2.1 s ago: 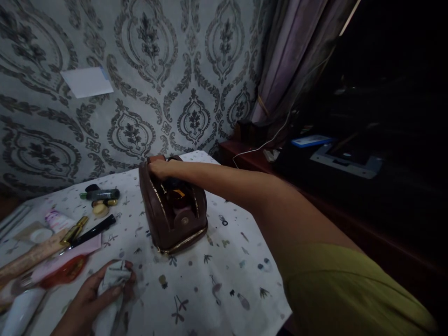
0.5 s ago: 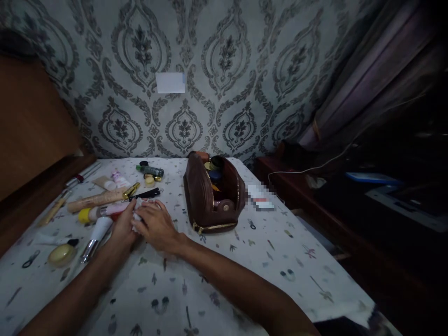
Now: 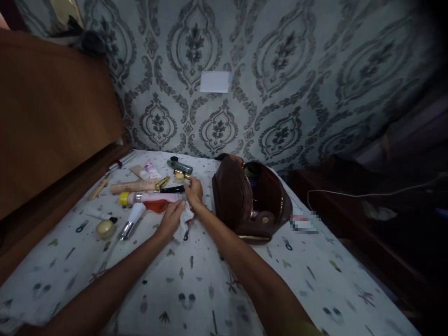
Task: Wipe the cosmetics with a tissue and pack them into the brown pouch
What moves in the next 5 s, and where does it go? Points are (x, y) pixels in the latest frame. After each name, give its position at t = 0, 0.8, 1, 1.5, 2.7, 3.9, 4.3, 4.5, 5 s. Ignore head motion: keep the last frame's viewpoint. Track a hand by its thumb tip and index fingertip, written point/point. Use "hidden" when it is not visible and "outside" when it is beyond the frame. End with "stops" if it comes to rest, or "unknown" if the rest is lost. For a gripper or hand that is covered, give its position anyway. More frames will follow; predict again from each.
white tissue: (184, 220) (181, 219) (174, 208) hidden (172, 217) (176, 222) stops
small frosted jar with cream lid: (179, 176) (180, 176) (185, 181) hidden (181, 203) (183, 202) (183, 200) (183, 200) hidden
left hand: (189, 200)/(190, 208) (184, 200)/(187, 208) (169, 191)/(178, 197) (186, 206)/(191, 198) (177, 192)/(180, 199) (179, 194)/(184, 200) (178, 193)/(183, 201) (178, 193)/(183, 202) (175, 198)/(178, 203)
right hand: (186, 182)/(188, 179) (176, 178)/(180, 173) (179, 183)/(187, 176) (187, 209)/(183, 206) (177, 207)/(182, 197) (179, 207)/(184, 199) (184, 201)/(184, 199) (181, 203)/(185, 196) (184, 211)/(179, 198)

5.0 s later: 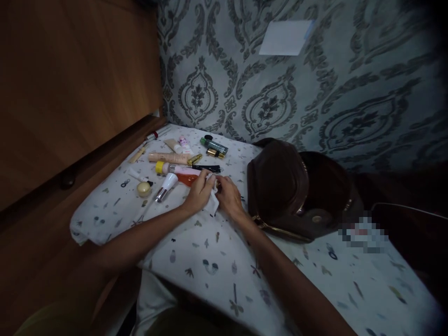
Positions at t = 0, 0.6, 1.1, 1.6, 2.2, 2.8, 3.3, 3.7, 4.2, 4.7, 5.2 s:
white tissue: (211, 198) (212, 202) (212, 205) (217, 211) (207, 206) (215, 208) (214, 203) (227, 210) (224, 216) (225, 216) (220, 211)
small jar with bright yellow lid: (162, 168) (158, 167) (193, 157) (207, 175) (223, 196) (232, 197) (233, 193) (236, 195) (234, 201) (231, 196) (229, 196)
left hand: (214, 175)/(214, 180) (231, 226)/(233, 223) (222, 186)/(223, 186) (233, 197)/(237, 194) (223, 178)/(229, 188) (223, 179)/(226, 189) (221, 180)/(222, 179) (234, 198)/(233, 182) (239, 201)/(233, 198) (236, 203)/(233, 183) (235, 195)/(229, 194)
right hand: (216, 190)/(212, 177) (159, 172)/(159, 162) (188, 165)/(192, 150) (221, 202)/(221, 195) (219, 202)/(226, 189) (225, 198)/(231, 188) (231, 197)/(237, 188) (237, 195)/(238, 197) (248, 194)/(236, 192) (242, 193)/(238, 199) (241, 194)/(229, 189)

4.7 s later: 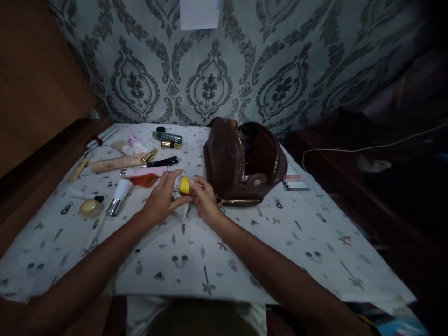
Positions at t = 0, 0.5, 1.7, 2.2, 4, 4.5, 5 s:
white tissue: (181, 207) (175, 204) (174, 194) (169, 196) hidden hidden (179, 193)
small jar with bright yellow lid: (183, 186) (180, 186) (180, 187) (177, 188) (277, 103) (245, 123) (248, 135)
left hand: (188, 191)/(183, 172) (184, 184)/(182, 184) (180, 186)/(181, 175) (170, 171)/(169, 185) unknown
right hand: (189, 179)/(192, 185) (188, 181)/(181, 179) (188, 183)/(181, 180) (183, 185)/(183, 183) (291, 93)/(290, 97) (249, 123)/(249, 118) (249, 135)/(254, 128)

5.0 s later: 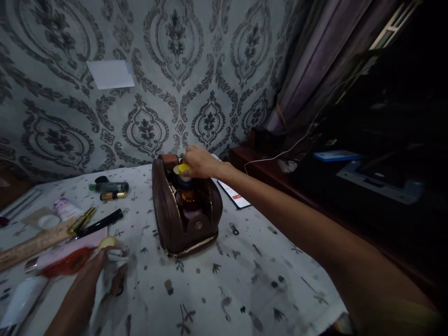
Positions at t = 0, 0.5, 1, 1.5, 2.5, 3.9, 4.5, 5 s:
white tissue: (109, 273) (111, 274) (106, 277) (101, 263) (114, 294) (85, 274) (94, 266) (96, 265)
small frosted jar with cream lid: (107, 245) (107, 245) (107, 245) (105, 247) (102, 252) (85, 259) (190, 211) (220, 233)
left hand: (114, 240)/(125, 243) (108, 248)/(114, 251) (109, 247)/(115, 254) (97, 253)/(109, 254) (104, 288)/(106, 293) (89, 252)/(92, 250) (100, 257)/(105, 258) unknown
right hand: (182, 174)/(185, 166) (185, 176)/(189, 168) (146, 212)/(158, 227) (96, 292)/(82, 294) (103, 257)/(98, 248) (70, 276)/(84, 245) (185, 223)/(188, 202) (212, 245)/(215, 218)

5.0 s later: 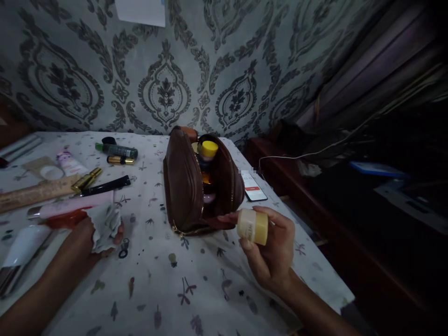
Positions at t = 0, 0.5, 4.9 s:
white tissue: (104, 228) (106, 227) (84, 215)
small frosted jar with cream lid: (253, 227) (239, 194) (202, 176)
right hand: (240, 236)/(254, 209) (230, 202)/(235, 182) (93, 218)/(110, 196)

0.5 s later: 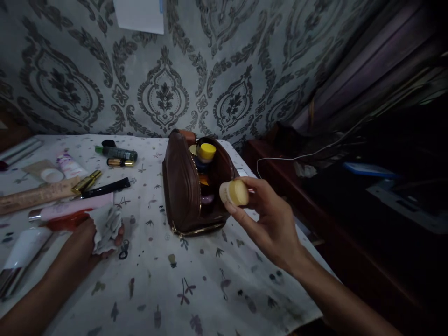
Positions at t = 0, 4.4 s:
white tissue: (106, 228) (85, 217)
small frosted jar with cream lid: (234, 194) (200, 177)
left hand: (118, 224)/(117, 228) (75, 200)/(91, 202)
right hand: (226, 202)/(231, 183) (94, 219)/(111, 198)

